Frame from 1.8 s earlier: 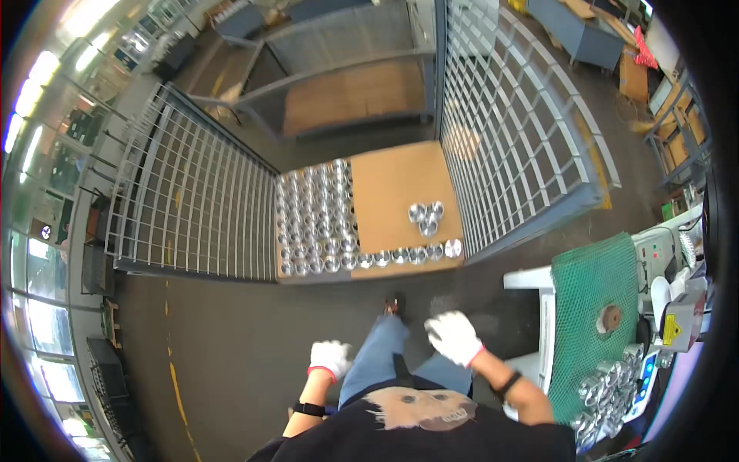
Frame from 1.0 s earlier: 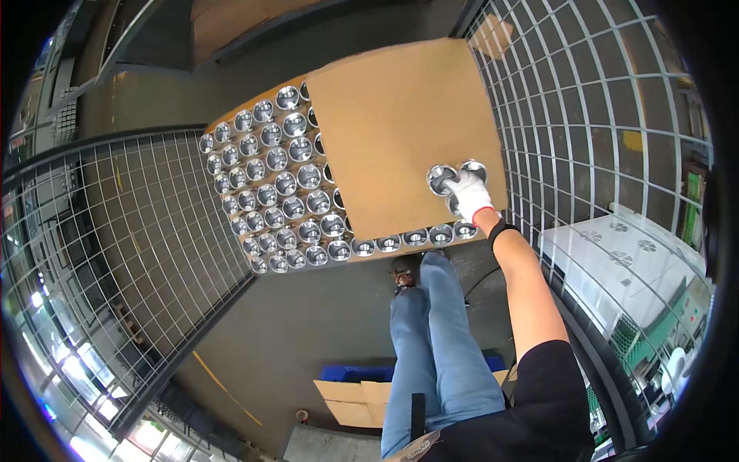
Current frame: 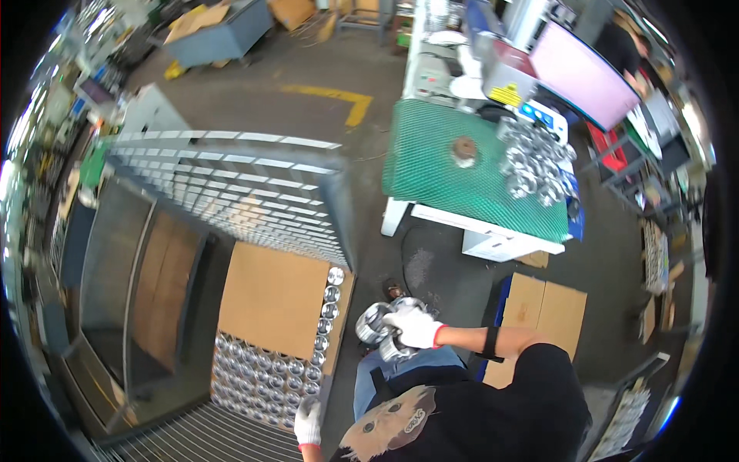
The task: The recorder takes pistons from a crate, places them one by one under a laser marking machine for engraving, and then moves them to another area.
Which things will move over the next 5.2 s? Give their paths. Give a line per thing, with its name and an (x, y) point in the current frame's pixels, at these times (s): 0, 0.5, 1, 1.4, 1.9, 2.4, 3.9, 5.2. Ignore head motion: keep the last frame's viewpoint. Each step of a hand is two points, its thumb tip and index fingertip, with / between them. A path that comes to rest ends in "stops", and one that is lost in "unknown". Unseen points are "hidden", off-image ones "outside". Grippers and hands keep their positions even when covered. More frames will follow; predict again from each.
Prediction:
shiny aluminium piston: (396, 348) (491, 222) (489, 190) (478, 191) (465, 163) (484, 141) (460, 131) (463, 124)
shiny aluminium piston: (374, 323) (472, 206) (473, 169) stops
shiny aluminium piston: (409, 310) (500, 201) (498, 166) (494, 174) stops
left hand: (317, 404)/(313, 398) (430, 244)/(435, 251) (454, 211)/(475, 218) (441, 213)/(451, 227) (454, 177)/(453, 177) (477, 199)/(468, 181) (409, 237)/(400, 227) (427, 191)/(413, 160)
right hand: (399, 331)/(388, 326) (480, 224)/(477, 221) (490, 193)/(485, 179) (479, 214)/(478, 208) (457, 187)/(440, 192) (491, 158)/(477, 164) (453, 147)/(459, 129) (459, 142)/(465, 130)

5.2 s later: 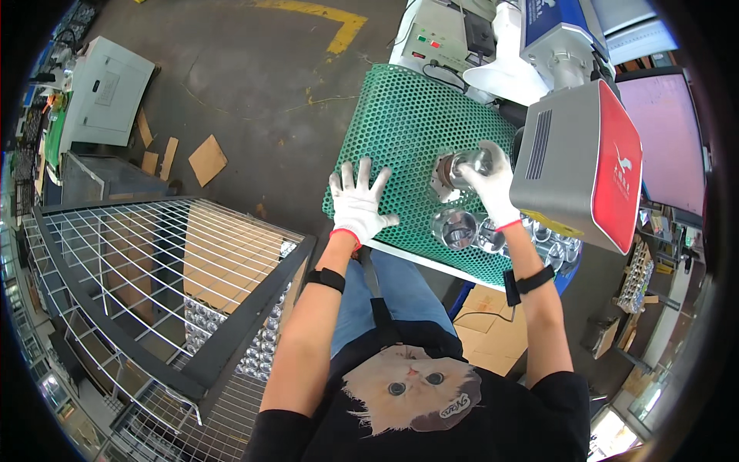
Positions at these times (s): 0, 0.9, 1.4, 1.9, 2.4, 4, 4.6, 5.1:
right hand: (458, 167)/(476, 142) (446, 160)/(468, 141) (457, 157)/(479, 140) (447, 156)/(471, 139) (447, 161)/(467, 141) (453, 155)/(465, 139) (459, 158)/(469, 143) (499, 253)/(512, 243)

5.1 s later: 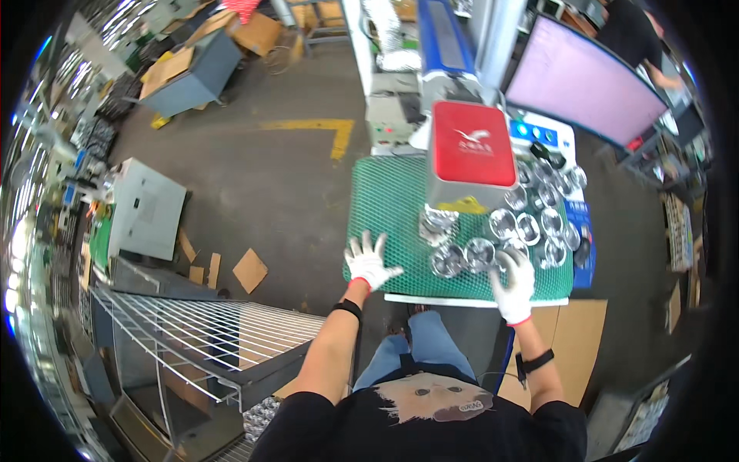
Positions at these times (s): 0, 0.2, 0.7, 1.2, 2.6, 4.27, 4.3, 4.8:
shiny aluminium piston: (440, 217) (440, 217) (440, 217) (440, 217) (440, 217) (440, 217) (440, 217) (407, 265)
shiny aluminium piston: (447, 260) (447, 260) (447, 260) (447, 260) (447, 260) (430, 295) (433, 291) (502, 279)
left hand: (401, 272)/(382, 235) (403, 272)/(383, 234) (388, 276)/(371, 239) (378, 269)/(363, 231) (400, 276)/(382, 242) (423, 316)/(420, 299) (429, 314)/(422, 298) (451, 213)/(442, 201)
right hand: (495, 269)/(501, 255) (569, 290)/(572, 285) (565, 280)/(570, 276) (563, 276)/(569, 274) (569, 279)/(571, 277) (456, 266)/(428, 282) (465, 261)/(431, 283) (522, 259)/(504, 264)

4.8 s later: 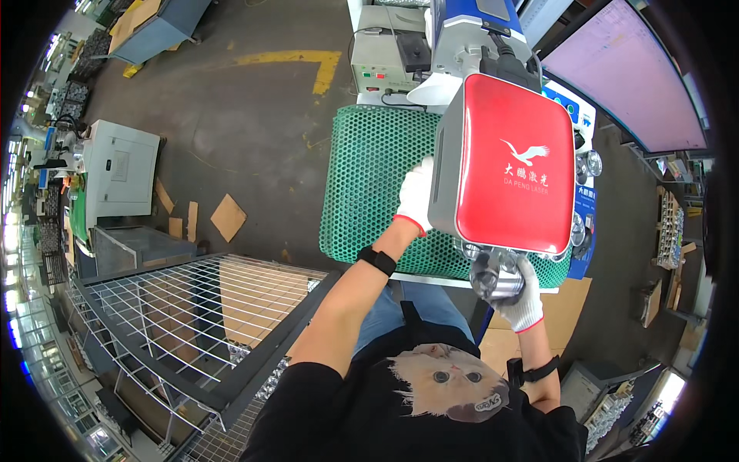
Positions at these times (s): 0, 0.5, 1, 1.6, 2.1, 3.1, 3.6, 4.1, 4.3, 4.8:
shiny aluminium piston: (393, 241) (349, 288) (340, 319) (343, 324) (363, 318) (393, 329) (375, 303) (384, 139) stops
shiny aluminium piston: (497, 275) (440, 183) (432, 185) (428, 183) (438, 189) stops
left hand: (449, 185)/(438, 165) (352, 287)/(338, 268) (341, 319)/(328, 298) (342, 323)/(332, 301) (375, 325)/(355, 288) (362, 288)/(399, 283) (346, 293)/(351, 284) (340, 298)/(346, 290) (351, 282)/(357, 274) (347, 276)/(357, 270)
right hand: (522, 255)/(501, 254) (428, 193)/(442, 165) (426, 187)/(439, 157) (420, 178)/(427, 170) (414, 312)/(404, 304) (422, 295)/(399, 300) (375, 298)/(371, 296) (382, 158)/(382, 150) (381, 253)/(378, 244) (471, 251)/(470, 244)

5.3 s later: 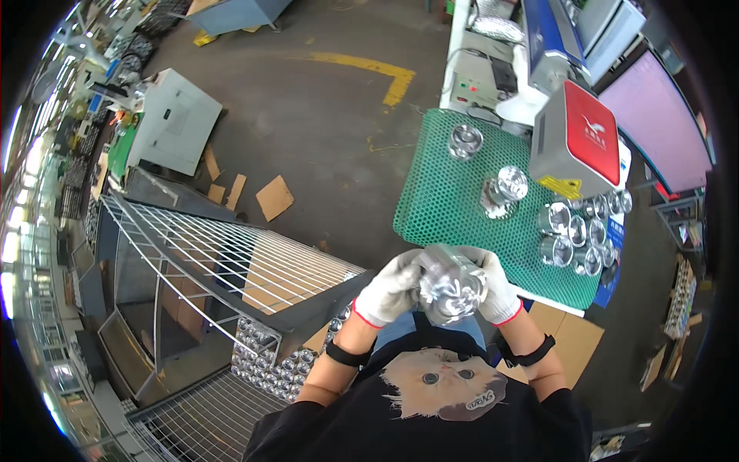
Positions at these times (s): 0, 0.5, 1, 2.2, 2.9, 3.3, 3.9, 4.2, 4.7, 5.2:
shiny aluminium piston: (509, 185) (509, 185) (483, 180) (407, 288) (477, 311) (464, 311) (448, 200) (451, 165) stops
shiny aluminium piston: (449, 284) (504, 277) hidden (507, 183) stops
shiny aluminium piston: (558, 251) (558, 251) (558, 251) (558, 251) (558, 251) (558, 251) (558, 251) (558, 251) (553, 251) (432, 293)
left hand: (411, 269)/(441, 254) (492, 253)/(484, 233) (494, 185)/(473, 164) (409, 295)/(399, 269) (451, 270)/(482, 267) (434, 271)/(470, 267) (379, 288)/(387, 283) (386, 277)/(392, 274) (449, 242)/(454, 242) (416, 254)/(438, 256)
right hand: (452, 265)/(441, 253) (516, 261)/(502, 262) (527, 241)/(530, 233) (498, 195)/(516, 181) (506, 280)/(480, 280) (490, 279)/(467, 278) (441, 207)/(447, 206) (448, 186)/(447, 173) (545, 266)/(548, 257) (460, 284)/(446, 273)

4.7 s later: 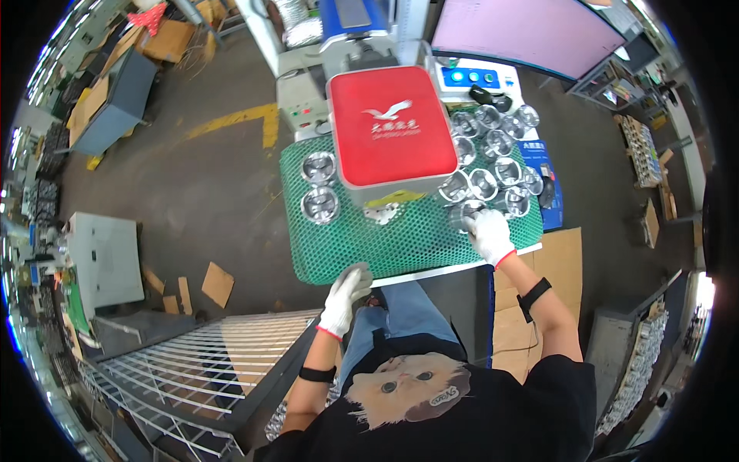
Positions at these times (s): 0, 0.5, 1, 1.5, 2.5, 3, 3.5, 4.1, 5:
shiny aluminium piston: (376, 189) (376, 189) (376, 189) (367, 181) (327, 362) (337, 342) (352, 336) (346, 253) (329, 241)
shiny aluminium piston: (468, 216) (344, 340) (412, 274) (438, 242) (373, 191) (380, 188) (380, 188) (380, 188) hidden
left hand: (354, 271)/(363, 265) (314, 313)/(341, 298) (410, 302)/(396, 289) (387, 184)/(361, 171) (326, 361)/(312, 347) (332, 339)/(322, 321) (333, 327)/(344, 313) (329, 331)/(342, 319) (352, 280)/(363, 274)
right hand: (471, 232)/(468, 222) (363, 322)/(351, 315) (421, 243)/(402, 259) (444, 228)/(442, 217) (368, 192)/(366, 172) (388, 212)/(394, 190) (387, 328)/(377, 309) (354, 250)/(355, 246) (453, 205)/(452, 199)

